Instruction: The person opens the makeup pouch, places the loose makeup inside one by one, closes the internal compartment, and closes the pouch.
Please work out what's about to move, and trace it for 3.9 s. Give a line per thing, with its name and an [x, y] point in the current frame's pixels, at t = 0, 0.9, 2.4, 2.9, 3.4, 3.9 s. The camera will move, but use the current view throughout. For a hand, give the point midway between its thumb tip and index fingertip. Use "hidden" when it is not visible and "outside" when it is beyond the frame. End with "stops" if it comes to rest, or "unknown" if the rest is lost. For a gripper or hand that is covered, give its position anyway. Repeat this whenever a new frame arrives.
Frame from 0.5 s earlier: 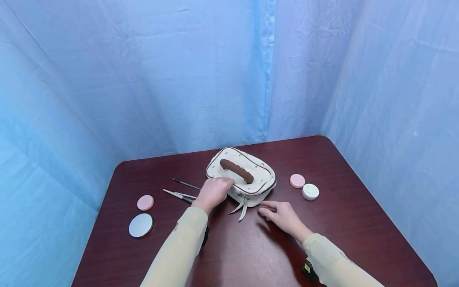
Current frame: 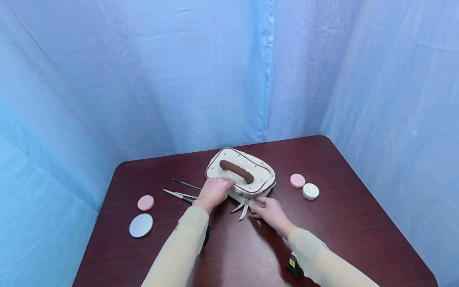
right hand: [252, 202] [241, 199] [238, 204] [249, 206] [262, 203] [269, 200]

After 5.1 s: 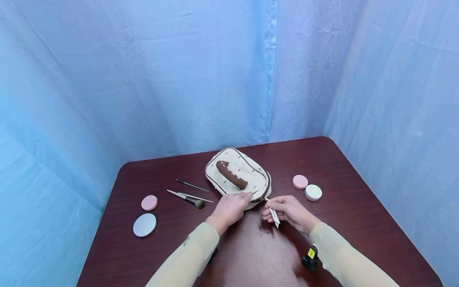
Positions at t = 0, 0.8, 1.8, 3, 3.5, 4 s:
cream makeup pouch with brown handle: [237, 177] [240, 179] [240, 184] [240, 184] [241, 185] [244, 185]
left hand: [247, 200] [231, 202] [219, 201] [244, 210] [239, 211] [229, 210]

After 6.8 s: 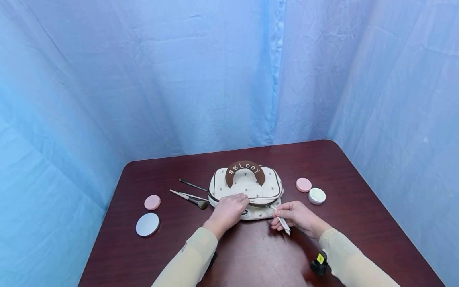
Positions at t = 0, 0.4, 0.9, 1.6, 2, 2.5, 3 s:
left hand: [245, 203] [240, 204] [234, 204] [257, 208] [263, 207] [258, 213] [255, 216]
right hand: [274, 215] [280, 213] [286, 212] [283, 214] [283, 217] [287, 212] [287, 201]

